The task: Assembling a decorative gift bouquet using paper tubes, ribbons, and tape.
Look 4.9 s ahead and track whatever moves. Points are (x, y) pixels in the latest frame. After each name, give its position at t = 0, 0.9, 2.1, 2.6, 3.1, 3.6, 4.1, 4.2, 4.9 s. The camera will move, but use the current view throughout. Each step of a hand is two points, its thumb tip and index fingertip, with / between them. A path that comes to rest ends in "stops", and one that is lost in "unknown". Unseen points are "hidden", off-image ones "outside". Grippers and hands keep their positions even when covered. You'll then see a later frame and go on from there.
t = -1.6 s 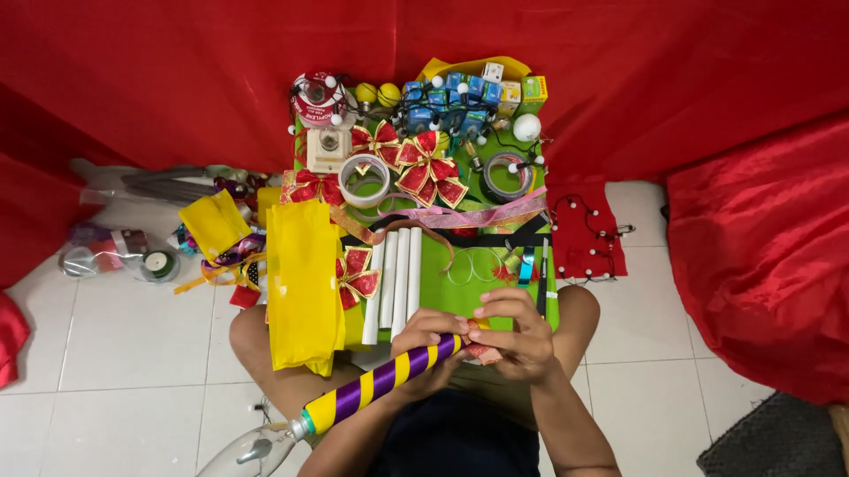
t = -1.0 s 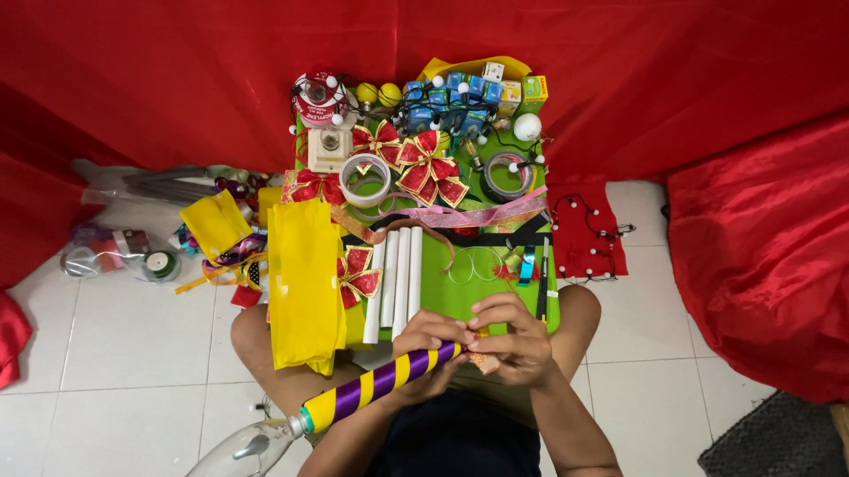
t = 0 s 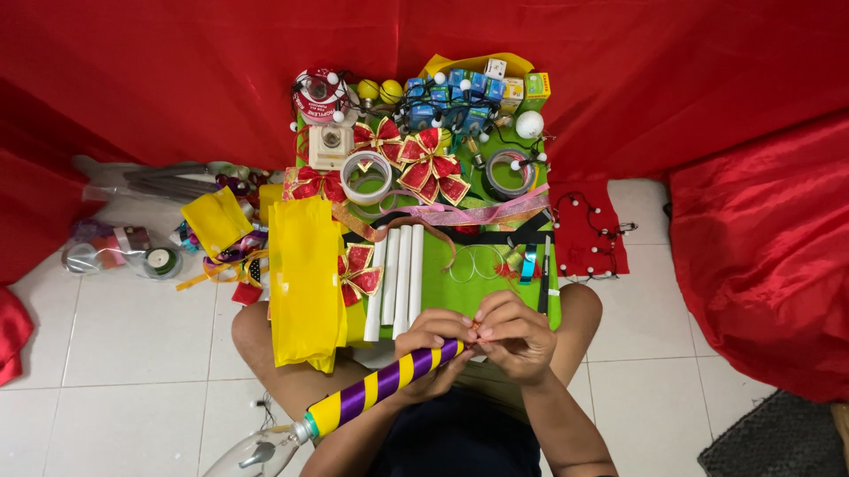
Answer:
purple and yellow striped tube with clear bulb: (350, 399) (349, 401) (337, 394) (335, 392) (344, 402) (339, 400) (332, 396) (329, 392) (325, 384)
right hand: (479, 341)/(483, 337) (485, 354)/(484, 348) (485, 355)/(485, 350) (483, 358)/(484, 353) (482, 351)/(483, 347) (478, 354)/(479, 350) (480, 355)/(480, 348) (479, 351)/(479, 346) (469, 333)/(471, 329)

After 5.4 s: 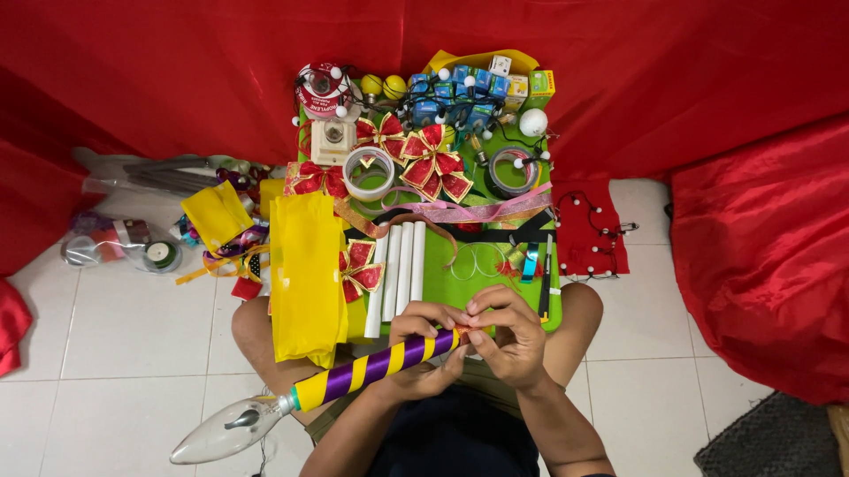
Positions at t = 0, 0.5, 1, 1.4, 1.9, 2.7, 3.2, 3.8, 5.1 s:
purple and yellow striped tube with clear bulb: (330, 384) (350, 301) (382, 242) (386, 239) (389, 241) (382, 247) (374, 248) (381, 243) (441, 210)
left hand: (464, 347)/(431, 334) (457, 334)/(436, 310) (441, 324)/(439, 294) (441, 319)/(442, 287) (446, 319)/(448, 290) (443, 323)/(443, 296) (439, 326)/(435, 298) (437, 324)/(437, 295) (466, 316)/(457, 264)
right hand: (472, 329)/(471, 323) (483, 301)/(468, 293) (457, 317)/(449, 309) (446, 324)/(443, 304) (452, 323)/(450, 303) (458, 315)/(449, 307) (451, 321)/(449, 307) (446, 322)/(449, 304) (472, 292)/(471, 275)

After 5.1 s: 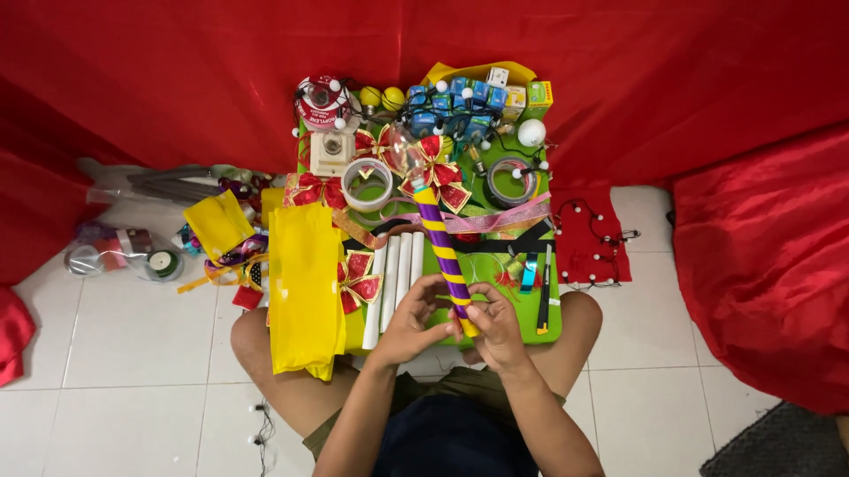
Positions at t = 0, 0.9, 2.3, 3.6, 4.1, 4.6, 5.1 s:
purple and yellow striped tube with clear bulb: (434, 225) (426, 227) (404, 242) (374, 253) (364, 248) stops
left hand: (458, 332)/(450, 279) (451, 319)/(453, 285) (464, 343)/(466, 303) (459, 331)/(460, 301) (443, 322)/(444, 286) (445, 318)/(435, 268) (445, 315)/(434, 271)
right hand: (465, 307)/(464, 289) (455, 310)/(463, 297) (453, 327)/(469, 315) (483, 312)/(467, 312) (458, 330)/(452, 315) (454, 328)/(458, 315) (445, 330)/(453, 317)

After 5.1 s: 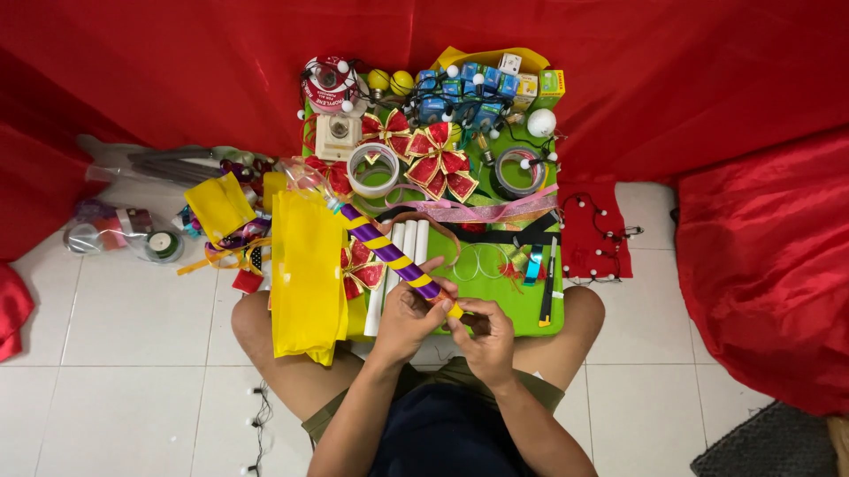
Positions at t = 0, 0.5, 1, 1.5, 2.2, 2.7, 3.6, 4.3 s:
purple and yellow striped tube with clear bulb: (373, 238) (358, 255) (380, 240) (386, 237) (392, 242) (404, 243) (423, 233) (404, 261)
left hand: (452, 304)/(442, 260) (447, 304)/(449, 273) (451, 298)/(454, 267) (457, 289)/(456, 267) (433, 277)/(438, 261) (437, 279)/(442, 266) (461, 292)/(454, 273) (364, 226)/(344, 198)
right hand: (452, 320)/(460, 307) (452, 315)/(460, 301) (456, 308)/(462, 295) (453, 297)/(461, 291) (456, 297)/(455, 286) (446, 307)/(450, 288) (452, 309)/(452, 286) (452, 315)/(448, 294)

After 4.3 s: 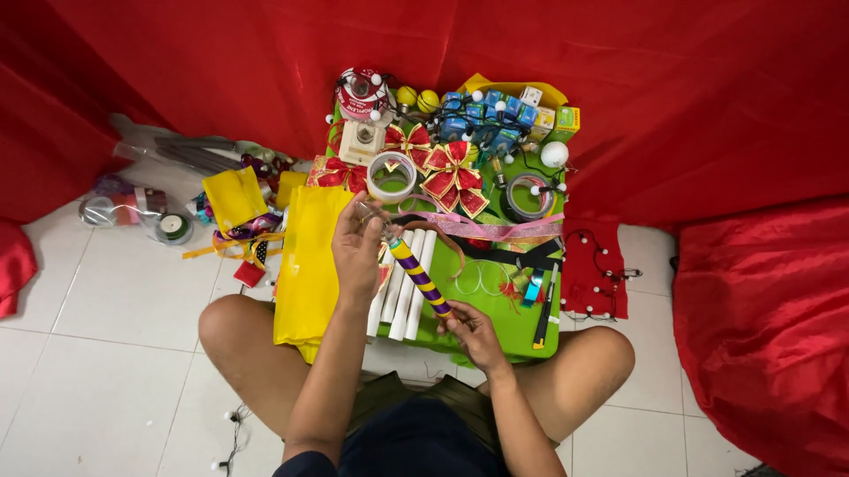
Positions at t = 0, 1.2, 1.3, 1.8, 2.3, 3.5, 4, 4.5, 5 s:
purple and yellow striped tube with clear bulb: (409, 262) (411, 260) (413, 260) (443, 273) (527, 207) (408, 287) (398, 268) (411, 254) (414, 248)
red bow with gold trim: (451, 171) (451, 171) (451, 171) (451, 171) (451, 171) (451, 171) (451, 171) (449, 167) (476, 191)
left hand: (376, 221)/(360, 193) (410, 246)/(402, 228) (410, 246)/(404, 229) (453, 269)/(448, 247) (412, 283)/(417, 274) (413, 301)/(428, 293) (405, 275)/(407, 272) (424, 266)/(396, 246) (430, 257)/(402, 243)
right hand: (448, 323)/(446, 302) (440, 321)/(451, 300) (441, 321)/(452, 300) (442, 318)/(452, 291) (512, 239)/(511, 222) (422, 316)/(419, 293) (466, 209)/(473, 198) (457, 180)/(465, 165) (484, 206)/(495, 194)

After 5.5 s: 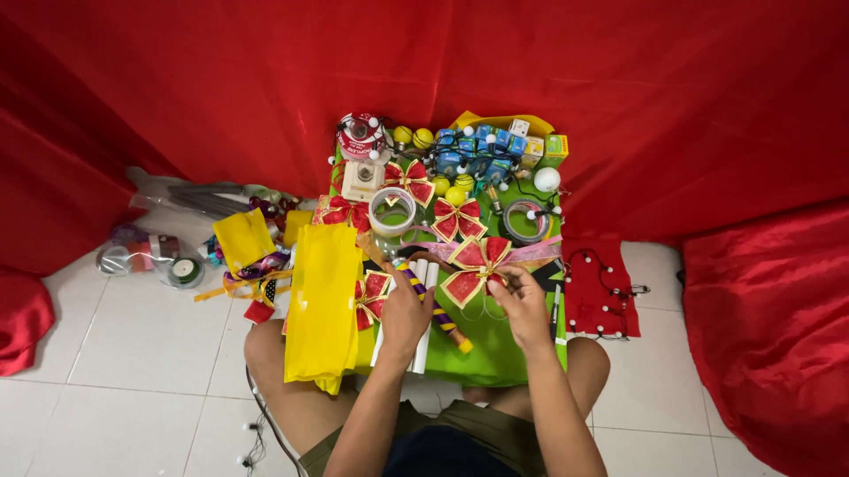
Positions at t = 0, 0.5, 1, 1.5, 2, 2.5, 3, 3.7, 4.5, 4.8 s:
purple and yellow striped tube with clear bulb: (415, 288) (441, 271) stops
red bow with gold trim: (479, 270) (464, 311) (437, 305) (435, 309) (430, 321) (426, 317) (354, 311) (371, 311) (380, 314) (382, 313)
left hand: (434, 290)/(393, 269) (435, 313)/(428, 287) (433, 310)/(425, 299) (430, 319)/(423, 311) (437, 326)/(432, 316) (432, 322)/(425, 317) (335, 316)/(324, 318) (358, 320)/(349, 317) (366, 321)/(358, 318) (373, 322)/(365, 316)
right hand: (490, 285)/(497, 270) (482, 319)/(481, 296) (475, 308)/(474, 297) (450, 321)/(447, 316) (444, 336)/(441, 334) (464, 332)/(460, 333) (571, 337)/(566, 329) (569, 340)/(567, 339) (559, 350)/(557, 341) (570, 346)/(568, 337)

